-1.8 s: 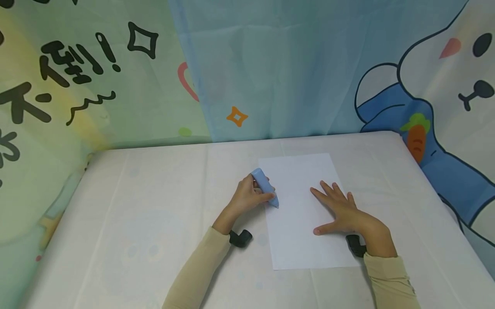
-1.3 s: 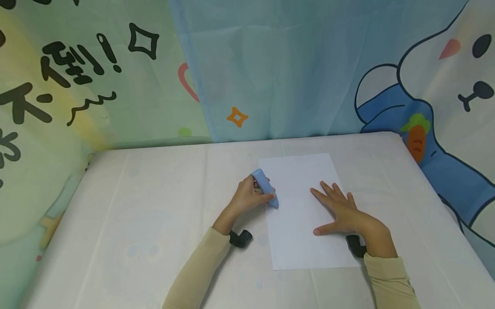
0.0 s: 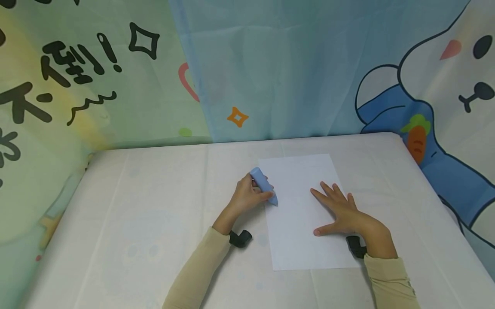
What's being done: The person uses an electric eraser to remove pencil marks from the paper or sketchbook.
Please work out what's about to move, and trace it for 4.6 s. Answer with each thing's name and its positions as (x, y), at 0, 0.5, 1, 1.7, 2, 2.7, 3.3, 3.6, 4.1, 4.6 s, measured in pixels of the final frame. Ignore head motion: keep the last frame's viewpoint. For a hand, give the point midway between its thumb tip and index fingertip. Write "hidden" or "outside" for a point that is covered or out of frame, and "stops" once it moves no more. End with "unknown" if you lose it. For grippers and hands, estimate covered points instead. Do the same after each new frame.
light blue electric eraser: (264, 185) (262, 182) (262, 180) (263, 181) (264, 180) (264, 180) (263, 178) (260, 173) stops
left hand: (284, 184) (282, 181) (282, 179) (283, 179) (284, 179) (283, 179) (283, 176) (281, 172) stops

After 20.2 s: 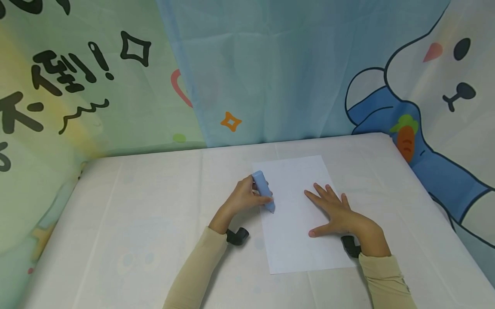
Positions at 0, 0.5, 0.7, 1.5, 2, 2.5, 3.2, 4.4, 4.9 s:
light blue electric eraser: (264, 190) (261, 185) (259, 184) (254, 178) (252, 176) (254, 176) (255, 178) stops
left hand: (283, 190) (281, 186) (280, 183) (276, 178) (273, 174) (275, 175) (276, 177) stops

